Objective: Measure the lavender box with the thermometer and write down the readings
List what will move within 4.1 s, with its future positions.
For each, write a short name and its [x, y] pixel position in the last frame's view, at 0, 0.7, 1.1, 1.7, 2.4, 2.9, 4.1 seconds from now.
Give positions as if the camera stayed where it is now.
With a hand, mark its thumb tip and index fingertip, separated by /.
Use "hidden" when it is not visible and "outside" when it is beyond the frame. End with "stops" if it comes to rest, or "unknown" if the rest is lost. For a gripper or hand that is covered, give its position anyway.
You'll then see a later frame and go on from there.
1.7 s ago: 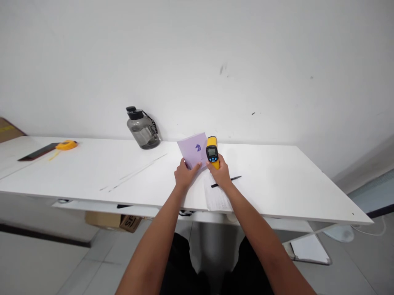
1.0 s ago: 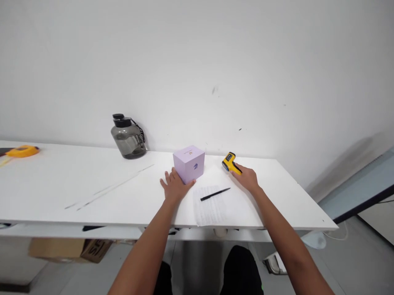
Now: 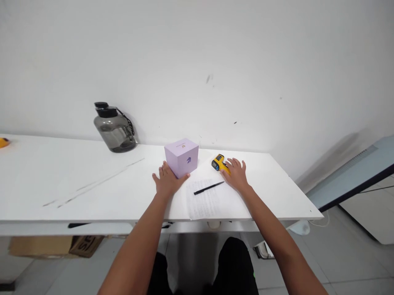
black pen: [209, 188] [236, 204] [236, 192] [234, 193] [234, 192] [235, 192] [233, 197]
right hand: [223, 170]/[222, 164] [225, 192]/[228, 201] [219, 190]/[226, 201] [219, 192]/[226, 201] [219, 192]/[228, 200] [220, 192]/[229, 199] [220, 188]/[220, 185]

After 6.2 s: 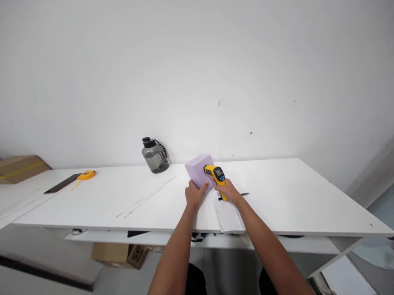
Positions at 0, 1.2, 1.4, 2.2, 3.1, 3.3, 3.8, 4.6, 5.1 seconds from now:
yellow infrared thermometer: [217, 176] [222, 170] [223, 169] [222, 170] [222, 169] [222, 169] [221, 169] [251, 173] [250, 176]
right hand: [215, 188]/[211, 181] [218, 180]/[220, 176] [219, 179]/[221, 176] [219, 180]/[220, 175] [217, 178]/[220, 174] [217, 178]/[220, 172] [216, 177]/[221, 171] [254, 182]/[254, 175] [253, 183]/[253, 175]

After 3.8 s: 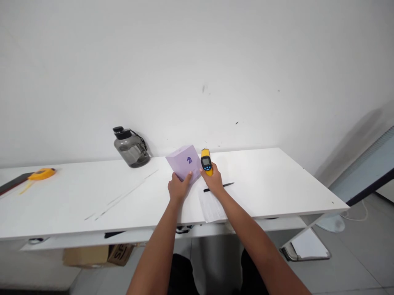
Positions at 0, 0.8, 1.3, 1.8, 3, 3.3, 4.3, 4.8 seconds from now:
yellow infrared thermometer: [206, 161] [236, 164] [235, 167] [237, 170] stops
black pen: [222, 186] [222, 186] [222, 186] [225, 170] [242, 193] stops
left hand: [190, 173]/[181, 175] [196, 177]/[182, 172] stops
right hand: [201, 169]/[206, 163] [238, 173]/[239, 165] [237, 173]/[237, 166] [233, 180]/[230, 179] [229, 195]/[235, 206] [230, 195]/[235, 205] [230, 195]/[238, 204] [230, 194]/[239, 203]

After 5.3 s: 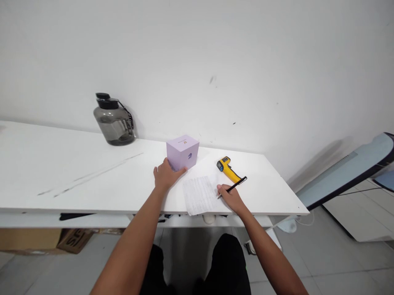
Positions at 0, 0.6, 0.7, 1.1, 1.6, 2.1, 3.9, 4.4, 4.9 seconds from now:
yellow infrared thermometer: [227, 168] [227, 168] [227, 168] [227, 168] [227, 168] [227, 168] [224, 165] [196, 162] [196, 165]
black pen: [233, 187] [227, 195] [226, 195] [207, 179] [205, 177] [204, 178] [215, 179] stops
right hand: [218, 186]/[219, 196] [218, 186]/[216, 180] [218, 186]/[217, 179] [220, 187]/[217, 178] [219, 189]/[216, 177] [219, 189]/[215, 178] [222, 173]/[224, 167] [188, 169]/[188, 166] [187, 171]/[187, 170]

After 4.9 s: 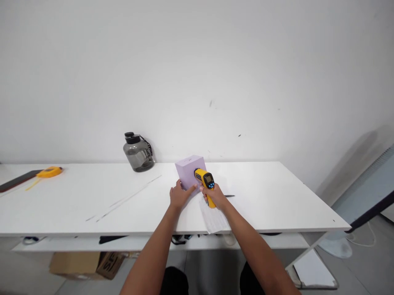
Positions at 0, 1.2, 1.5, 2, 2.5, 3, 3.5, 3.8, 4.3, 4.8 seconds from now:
right hand: [200, 188]/[200, 186] [203, 183]/[208, 184] stops

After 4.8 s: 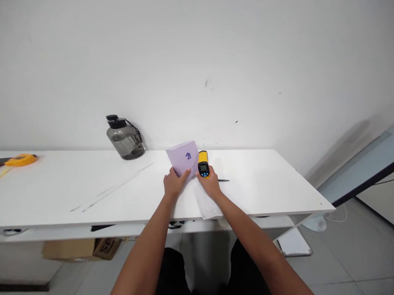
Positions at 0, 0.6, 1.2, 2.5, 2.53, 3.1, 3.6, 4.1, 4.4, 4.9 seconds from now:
yellow infrared thermometer: [203, 165] [201, 165] [230, 157] [237, 168] stops
black pen: [221, 180] [221, 180] [221, 180] [215, 190] [217, 187] [239, 192] [243, 187] [239, 184] [233, 184] [231, 185]
white sheet of paper: [209, 201] [209, 201] [209, 201] [209, 201] [209, 201] [210, 199] [213, 183] stops
left hand: [188, 169]/[178, 169] [188, 169]/[177, 169] [191, 171]/[179, 169] [195, 176]/[182, 169] [195, 175]/[181, 169] [195, 175]/[182, 168] [197, 180]/[181, 168] stops
right hand: [197, 173]/[201, 170] [196, 173]/[201, 170] [229, 163]/[233, 156] [225, 187]/[222, 187] [227, 187]/[224, 186] [239, 176]/[223, 183] [231, 174]/[220, 181] [222, 183]/[227, 193] stops

